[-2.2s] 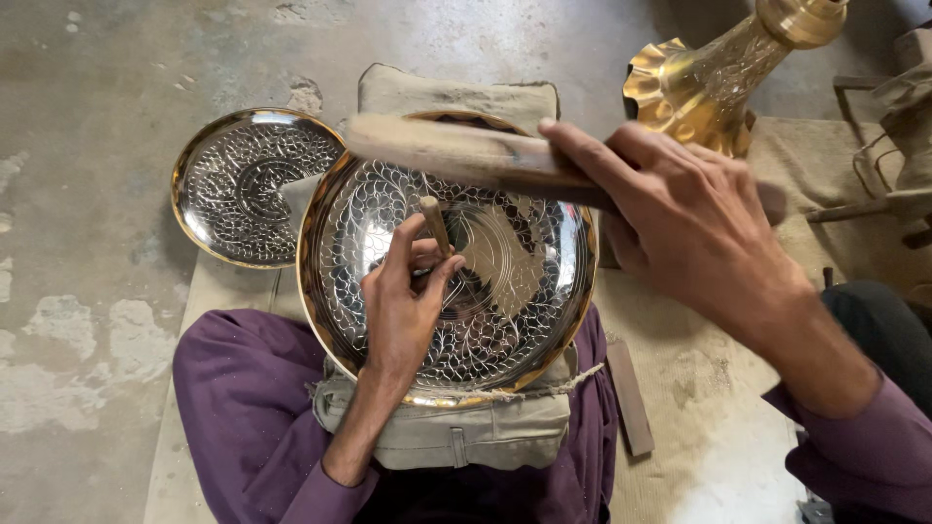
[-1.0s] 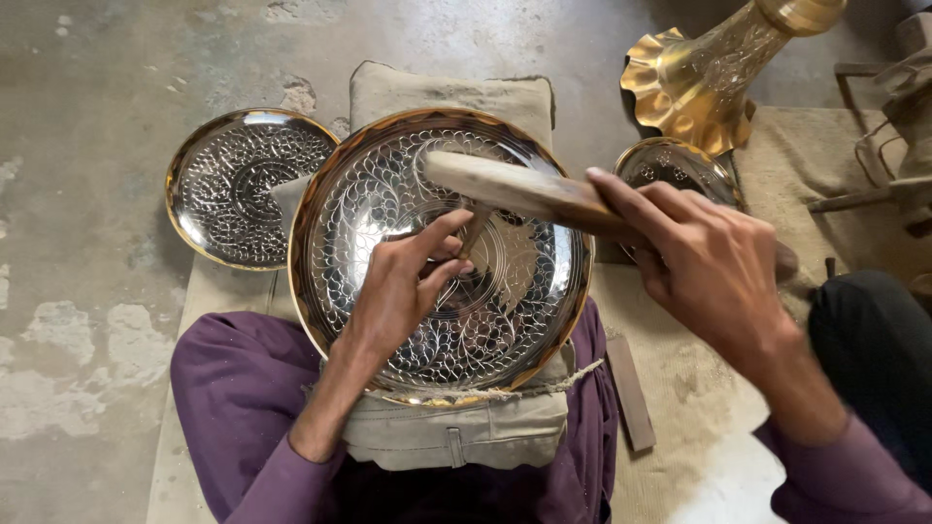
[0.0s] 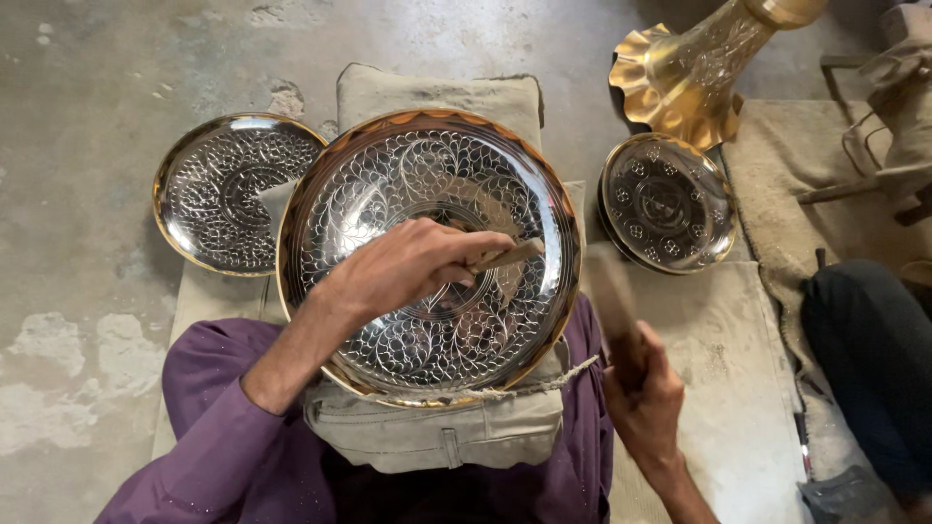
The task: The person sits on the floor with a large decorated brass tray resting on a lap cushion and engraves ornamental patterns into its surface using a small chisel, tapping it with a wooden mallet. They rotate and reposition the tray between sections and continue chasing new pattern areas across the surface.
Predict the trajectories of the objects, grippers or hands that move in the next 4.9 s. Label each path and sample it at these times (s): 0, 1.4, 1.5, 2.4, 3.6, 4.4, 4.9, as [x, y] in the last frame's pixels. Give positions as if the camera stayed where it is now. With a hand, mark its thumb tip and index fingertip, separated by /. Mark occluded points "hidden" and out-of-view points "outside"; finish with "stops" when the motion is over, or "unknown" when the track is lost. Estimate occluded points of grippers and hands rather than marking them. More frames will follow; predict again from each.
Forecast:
flat wooden mallet stick: [617, 320] [607, 244] [609, 228] [583, 167] [570, 195] [608, 191] [567, 184]
small metal chisel: [507, 256] [453, 213] [449, 212] [453, 217] [434, 231] [452, 227] [459, 229]
left hand: [470, 278]/[513, 251] [450, 249]/[457, 200] [449, 247]/[448, 197] [454, 251]/[452, 202] [438, 247]/[429, 208] [445, 265]/[450, 212] [445, 265]/[454, 216]
right hand: [612, 365]/[639, 321] [627, 308]/[644, 254] [617, 296]/[640, 235] [616, 204]/[597, 140] [619, 231]/[602, 179] [619, 290]/[637, 219] [622, 252]/[603, 179]

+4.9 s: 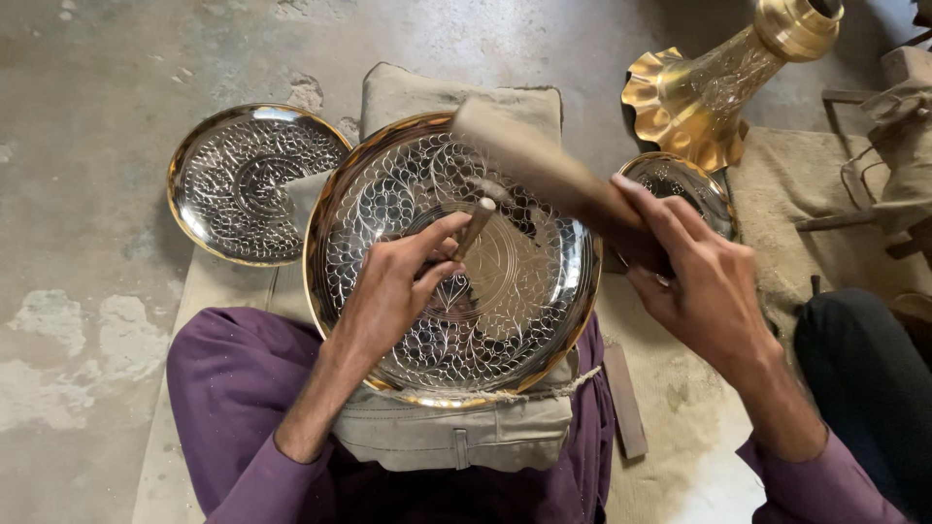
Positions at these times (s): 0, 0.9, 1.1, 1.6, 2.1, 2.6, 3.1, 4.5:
flat wooden mallet stick: [582, 195] [580, 147] [589, 182] [551, 164] [521, 159] [551, 171] [567, 196] [591, 168]
small metal chisel: [472, 231] [457, 229] [453, 228] [438, 229] [430, 238] [444, 235] [445, 238] [439, 229]
left hand: [456, 267]/[468, 219] [449, 259]/[450, 216] [452, 259]/[450, 216] [449, 263]/[435, 218] [445, 267]/[425, 229] [450, 269]/[439, 223] [447, 271]/[439, 228] [450, 256]/[438, 211]
right hand: [632, 265]/[619, 192] [633, 229]/[627, 141] [619, 222]/[596, 153] [597, 201]/[560, 144] [583, 194]/[536, 138] [610, 212]/[573, 146] [603, 214]/[562, 159] [629, 258]/[648, 182]

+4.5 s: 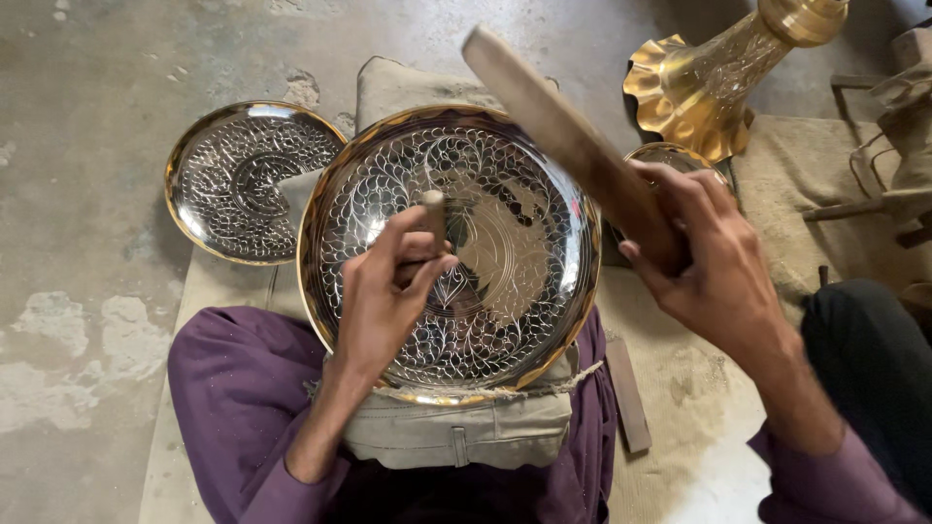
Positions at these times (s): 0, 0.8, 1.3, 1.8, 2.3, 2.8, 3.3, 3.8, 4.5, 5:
flat wooden mallet stick: [590, 160] [585, 196] [594, 188] [641, 222] [667, 253] [587, 265] [632, 250] [572, 249] [610, 263] [606, 206]
small metal chisel: [437, 226] [474, 233] [484, 234] [499, 245] [514, 262] [509, 261] [496, 254] [494, 255] [482, 251] [468, 226]
left hand: [448, 252]/[435, 207] [467, 266]/[472, 215] [474, 267]/[487, 220] [474, 280]/[500, 232] [473, 289]/[513, 254] [471, 292]/[507, 254] [468, 287]/[497, 243] [467, 290]/[495, 243] [459, 291]/[476, 245] [463, 261]/[465, 210]
right hand: [630, 252]/[648, 174] [633, 268]/[638, 190] [633, 251]/[633, 183] [635, 285]/[643, 224] [621, 315]/[639, 284] [613, 322]/[631, 283] [621, 301]/[639, 258] [623, 305]/[631, 257] [623, 302]/[634, 258] [624, 284]/[646, 208]

